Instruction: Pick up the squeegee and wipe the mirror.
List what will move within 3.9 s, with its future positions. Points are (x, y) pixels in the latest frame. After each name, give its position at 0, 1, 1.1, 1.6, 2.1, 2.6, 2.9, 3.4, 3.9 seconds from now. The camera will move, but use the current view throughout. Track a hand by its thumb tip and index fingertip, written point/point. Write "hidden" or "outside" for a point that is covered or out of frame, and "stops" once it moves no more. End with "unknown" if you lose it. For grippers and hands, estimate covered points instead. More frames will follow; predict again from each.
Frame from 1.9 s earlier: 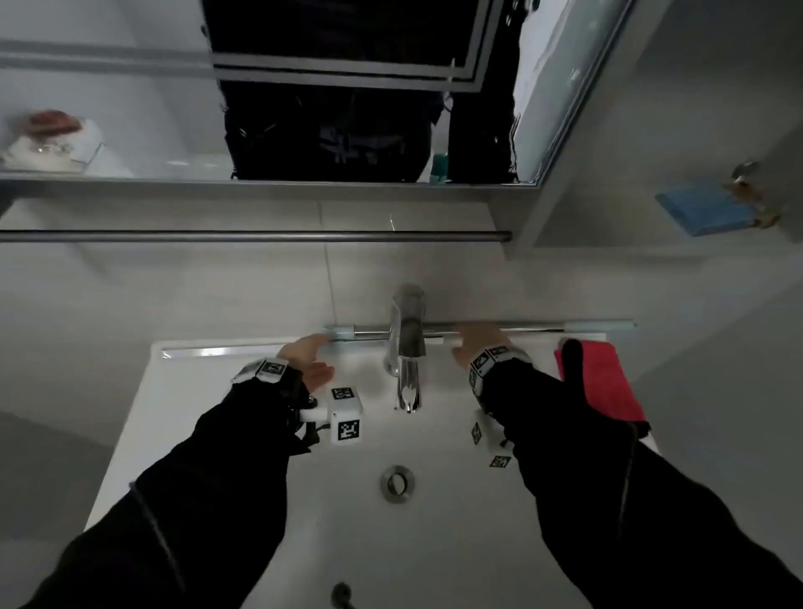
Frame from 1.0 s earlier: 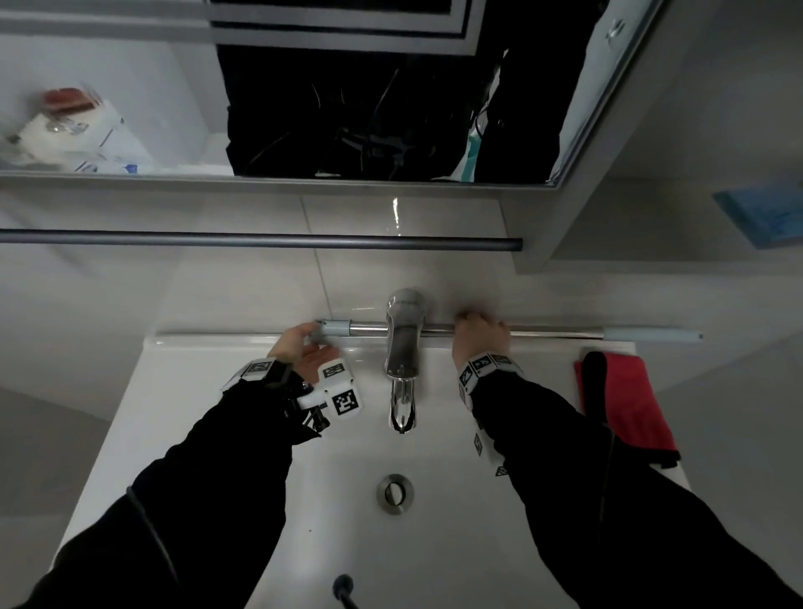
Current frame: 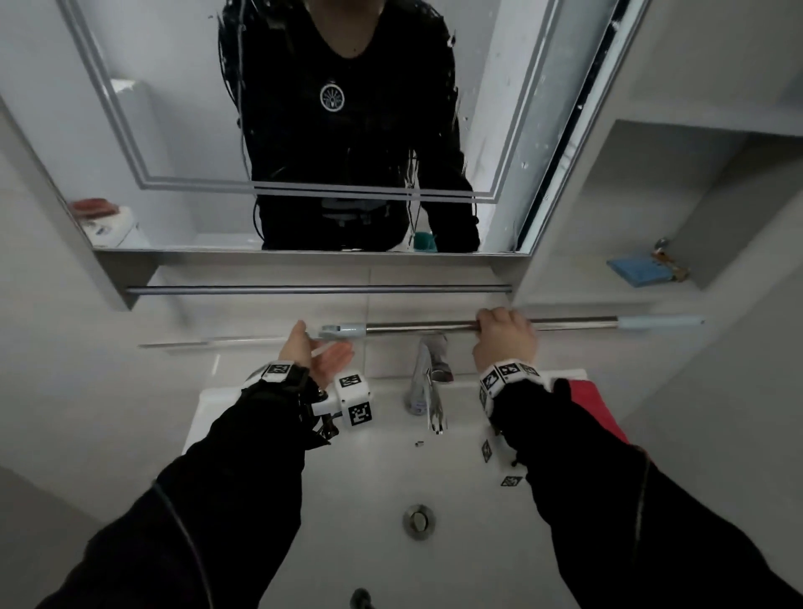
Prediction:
long-handled squeegee: (345, 330) (301, 448) (303, 444) (301, 331) (328, 207) (381, 135) outside hidden hidden
left hand: (306, 322)/(331, 335) (256, 425)/(265, 416) (247, 416)/(259, 420) (217, 288)/(254, 271) (60, 101)/(129, 114) (124, 104)/(189, 130) outside unknown
right hand: (489, 336)/(482, 314) (470, 458)/(481, 430) (446, 459)/(462, 431) (388, 423)/(409, 429) (373, 346)/(403, 374) (374, 271)/(373, 317) (349, 181)/outside unknown

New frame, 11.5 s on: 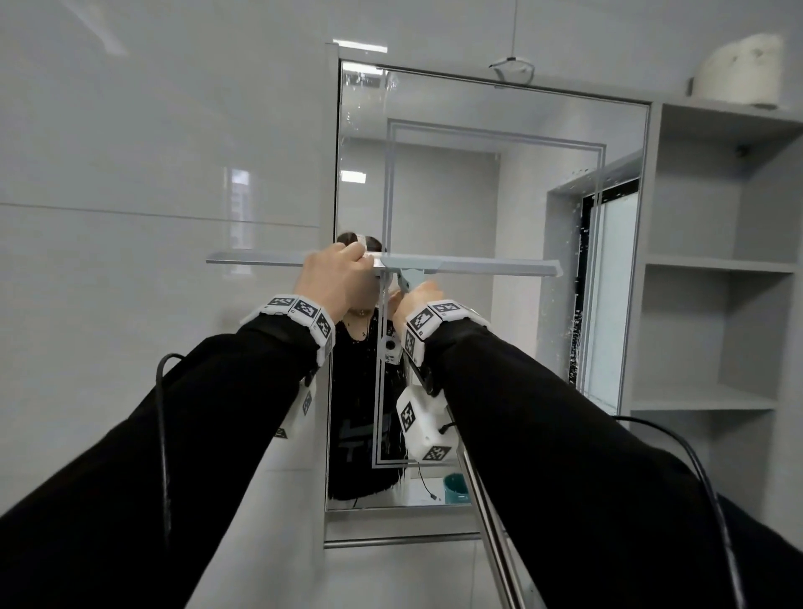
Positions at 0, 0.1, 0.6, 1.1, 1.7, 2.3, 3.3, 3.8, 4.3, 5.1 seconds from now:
long-handled squeegee: (408, 270) (410, 275) (411, 300) (409, 328) (409, 363) (409, 388) (399, 463) (398, 467) (394, 505) (389, 536)
left hand: (362, 266)/(366, 258) (366, 267)/(365, 261) (362, 292)/(363, 290) (359, 318)/(359, 316) (341, 379)/(350, 383) (341, 411)/(353, 408) (322, 487)/(340, 481) (325, 490)/(340, 484) (317, 543)/(338, 527) (312, 555)/(325, 554)
right hand: (399, 306)/(420, 289) (400, 311)/(421, 297) (402, 335)/(421, 323) (400, 359)/(418, 349) (404, 396)/(421, 387) (410, 420)/(422, 411) (397, 494)/(414, 496) (397, 497)/(414, 497) (394, 547)/(412, 539) (388, 570)/(406, 571)

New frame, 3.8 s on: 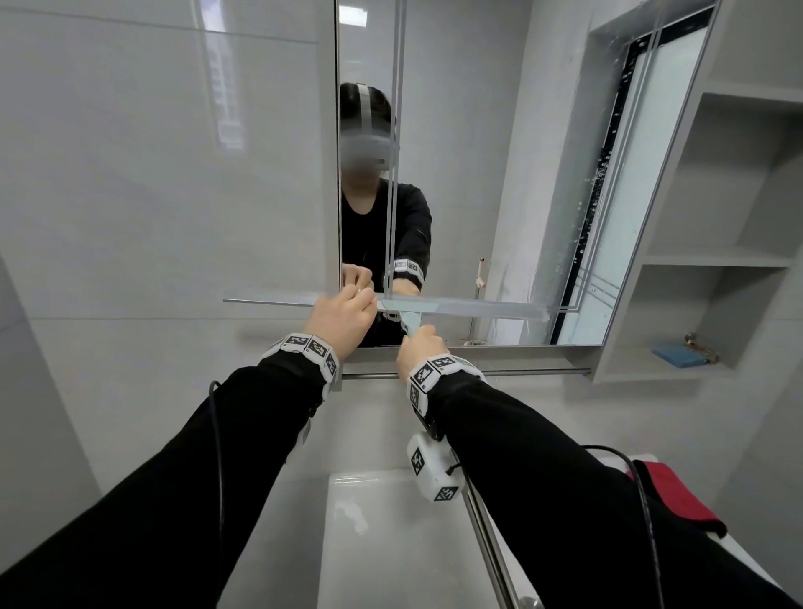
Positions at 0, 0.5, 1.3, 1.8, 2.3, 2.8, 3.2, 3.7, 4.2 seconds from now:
long-handled squeegee: (409, 311) (404, 345) (400, 369) (419, 340) (445, 333) (456, 339) (465, 344) (459, 372) (486, 395)
left hand: (341, 328)/(355, 323) (336, 372)/(354, 359) (333, 380)/(344, 379) (381, 339)/(356, 372) (425, 331)/(419, 349) (448, 333)/(447, 345) (459, 338)/(461, 348) (458, 345)/(461, 346) (488, 369)/(489, 364)
right hand: (408, 337)/(423, 339) (404, 377)/(420, 373) (399, 394)/(414, 396) (411, 374)/(428, 384) (417, 377)/(425, 394) (428, 392)/(452, 403) (500, 342)/(492, 353) (473, 394)/(466, 393) (519, 395)/(496, 406)

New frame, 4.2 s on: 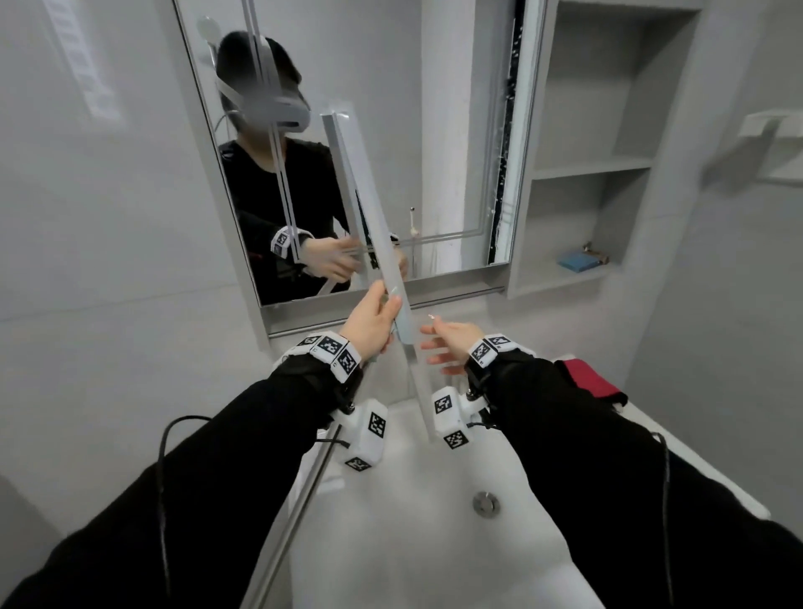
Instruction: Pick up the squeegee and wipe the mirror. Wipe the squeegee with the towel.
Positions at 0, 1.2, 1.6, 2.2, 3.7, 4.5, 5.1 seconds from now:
long-handled squeegee: (401, 320) (550, 360) (548, 380) (544, 371) (397, 354) (405, 352) (397, 371)
red towel with black trim: (590, 379) (590, 379) (583, 377) (573, 374) (395, 313) (393, 301) (417, 217)
left hand: (399, 296)/(401, 292) (549, 360)/(550, 359) (550, 374)/(542, 379) (545, 358)/(541, 369) (399, 356)/(408, 348) (405, 347)/(410, 344) (397, 363)/(409, 353)
right hand: (434, 316)/(417, 332) (591, 383)/(601, 379) unknown

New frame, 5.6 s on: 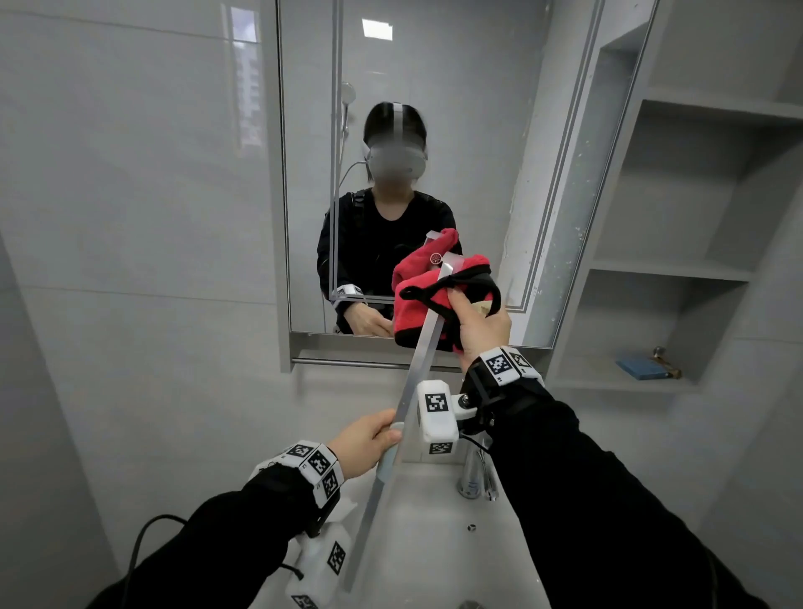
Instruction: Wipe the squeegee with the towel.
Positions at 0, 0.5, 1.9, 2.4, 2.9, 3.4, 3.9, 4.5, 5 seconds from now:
long-handled squeegee: (393, 442) (394, 435) (384, 426) (375, 378) (358, 371) (342, 362) (309, 373) (294, 368) (252, 353)
red towel with black trim: (443, 303) (437, 337) (398, 402) (380, 430) (363, 425) (361, 416) (363, 464) (356, 469) (373, 489)
left hand: (397, 429)/(409, 426) (399, 424)/(405, 428) (387, 394)/(399, 406) (369, 366)/(363, 383) (363, 356)/(356, 382) (350, 362)/(345, 380) (301, 344)/(303, 365) (280, 339)/(287, 360) (234, 323)/(246, 344)
right hand: (443, 287)/(458, 280) (443, 317)/(448, 333) (390, 383)/(396, 384) (374, 407)/(378, 404) (356, 413)/(363, 405) (351, 408)/(357, 394) (346, 457)/(357, 437) (341, 462)/(353, 443) (362, 479)/(370, 465)

